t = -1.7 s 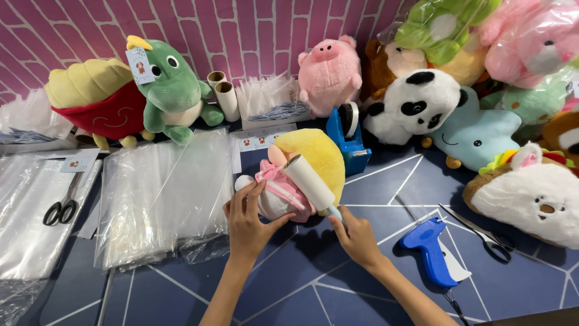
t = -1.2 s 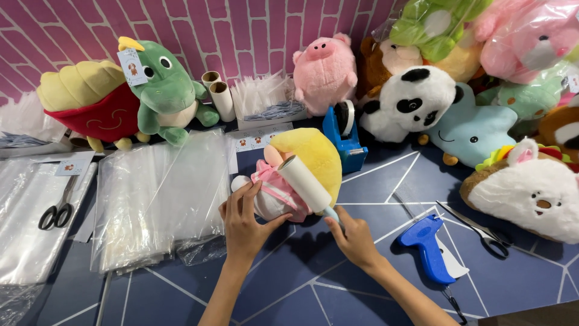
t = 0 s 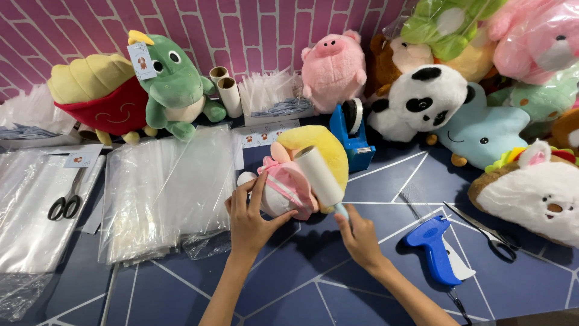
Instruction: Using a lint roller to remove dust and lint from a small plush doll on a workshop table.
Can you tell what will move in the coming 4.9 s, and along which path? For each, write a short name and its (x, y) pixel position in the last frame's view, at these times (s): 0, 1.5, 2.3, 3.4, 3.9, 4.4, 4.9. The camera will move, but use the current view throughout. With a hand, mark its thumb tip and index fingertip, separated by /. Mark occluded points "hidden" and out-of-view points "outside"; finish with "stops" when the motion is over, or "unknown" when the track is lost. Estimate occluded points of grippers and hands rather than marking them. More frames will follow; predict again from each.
white lint roller with light blue handle: (320, 177) (346, 162) (310, 185) (313, 184) (314, 179) (331, 169) (351, 158)
right hand: (338, 213)/(340, 216) (350, 202)/(345, 210) (330, 220)/(333, 218) (328, 220)/(332, 215) (330, 217)/(337, 214) (341, 207)/(343, 213) (357, 196)/(354, 206)

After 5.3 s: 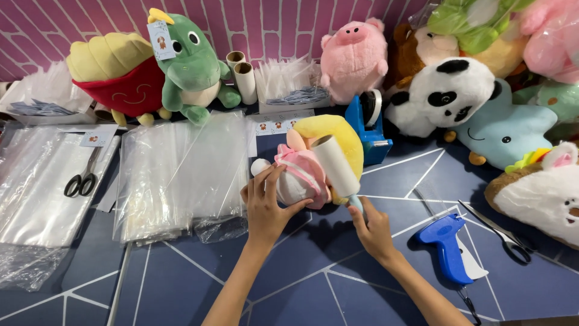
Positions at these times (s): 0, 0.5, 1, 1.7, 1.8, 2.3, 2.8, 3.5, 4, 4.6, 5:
white lint roller with light blue handle: (336, 168) (331, 172) (327, 174) (374, 148) (359, 154) (362, 152) (365, 152) (324, 173) (330, 167) (320, 172) (339, 163)
left hand: (311, 200)/(283, 166) (311, 199)/(284, 165) (311, 199)/(283, 165) (311, 198)/(283, 164) (310, 198)/(283, 164) (310, 198)/(284, 164) (306, 196)/(282, 161) (298, 193)/(279, 164) (300, 193)/(278, 162) (285, 190)/(270, 161) (296, 188)/(273, 158)
right hand: (350, 205)/(350, 208) (346, 206)/(344, 210) (343, 208)/(342, 211) (375, 188)/(366, 196) (364, 195)/(359, 201) (365, 193)/(362, 200) (367, 193)/(363, 201) (344, 212)/(349, 214) (347, 209)/(348, 207) (341, 212)/(343, 206) (347, 204)/(354, 201)

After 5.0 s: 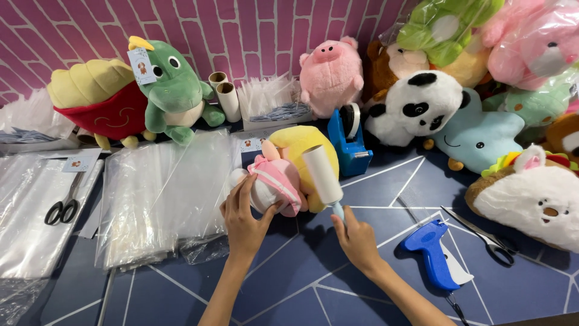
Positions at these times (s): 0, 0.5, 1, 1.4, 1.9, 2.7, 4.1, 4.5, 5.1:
white lint roller with light blue handle: (323, 177) (323, 177) (333, 171) (357, 159) (319, 179) (346, 163) (314, 179) (334, 170) (313, 181)
left hand: (280, 204)/(256, 175) (283, 204)/(255, 174) (284, 205)/(255, 174) (284, 206)/(255, 175) (285, 206)/(257, 175) (287, 208)/(259, 176) (285, 210)/(267, 181) stops
right hand: (333, 217)/(340, 213) (332, 219)/(341, 214) (338, 214)/(345, 213) (358, 199)/(351, 207) (333, 218)/(337, 214) (348, 203)/(351, 213) (330, 216)/(332, 219) (341, 209)/(343, 212) (331, 220)/(330, 217)

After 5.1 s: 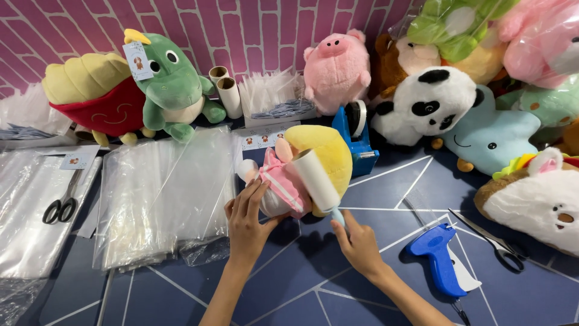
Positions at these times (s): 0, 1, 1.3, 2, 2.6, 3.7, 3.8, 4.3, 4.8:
white lint roller with light blue handle: (317, 182) (339, 171) (351, 167) (346, 165) (322, 177) (344, 166) (316, 178) (342, 168) (337, 171)
yellow-haired plush doll in pink dress: (298, 171) (297, 172) (296, 173) (289, 172) (289, 173) (298, 173) (299, 173) (298, 173) (280, 166)
left hand: (286, 212)/(266, 185) (287, 212)/(267, 182) (287, 211)/(267, 182) (280, 203)/(254, 179) (282, 202)/(253, 176) (284, 209)/(272, 186) (284, 210)/(272, 185) (286, 210)/(270, 184) (266, 206)/(256, 184)
right hand: (335, 223)/(334, 219) (345, 213)/(347, 214) (351, 210)/(349, 214) (353, 207)/(351, 216) (334, 219)/(342, 211) (347, 210)/(347, 217) (332, 220)/(337, 221) (346, 213)/(346, 220) (346, 211)/(348, 217)

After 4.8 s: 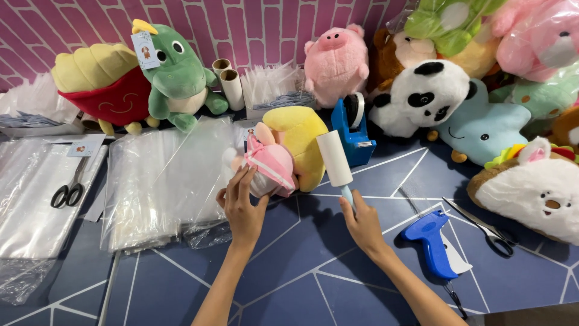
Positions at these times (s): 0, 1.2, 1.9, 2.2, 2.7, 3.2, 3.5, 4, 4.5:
white lint roller with light blue handle: (335, 160) (323, 171) (317, 175) (334, 163) (312, 177) (327, 167) (363, 150) (332, 174) (322, 181)
yellow-haired plush doll in pink dress: (280, 153) (288, 155) (288, 155) (288, 154) (288, 154) (287, 159) stops
left hand: (266, 191)/(256, 169) (272, 192)/(260, 168) (273, 193)/(260, 169) (275, 192)/(260, 169) (276, 193)/(260, 168) (285, 186)/(254, 159) (286, 211)/(257, 168) (284, 192)/(270, 171) (282, 189)/(276, 171)
right hand: (342, 199)/(345, 205) (338, 207)/(347, 200) (335, 208)/(343, 203) (343, 202)/(350, 199) (333, 211)/(341, 203) (339, 204)/(348, 199) (362, 190)/(356, 194) (340, 208)/(341, 206) (335, 210)/(337, 213)

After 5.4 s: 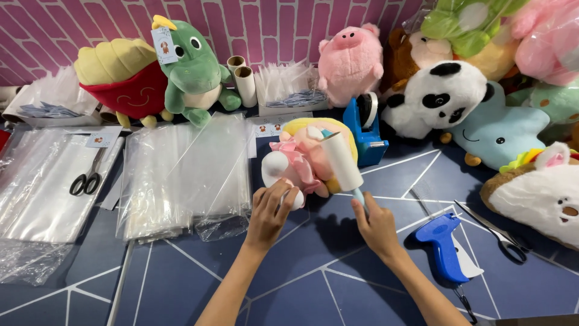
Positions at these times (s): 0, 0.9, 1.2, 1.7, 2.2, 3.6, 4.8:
white lint roller with light blue handle: (342, 164) (314, 178) (319, 177) (310, 182) (307, 184) (309, 183) (319, 177)
left hand: (291, 193)/(299, 188) (305, 205)/(278, 169) (299, 204)/(267, 175) (303, 204)/(270, 182) (304, 205)/(271, 180) (308, 208)/(275, 180) (299, 201)/(262, 178)
right hand: (353, 203)/(359, 202) (331, 217)/(339, 211) (335, 215)/(331, 217) (329, 220)/(332, 221) (329, 221)/(333, 224) (329, 218)/(332, 222) (335, 213)/(332, 220)

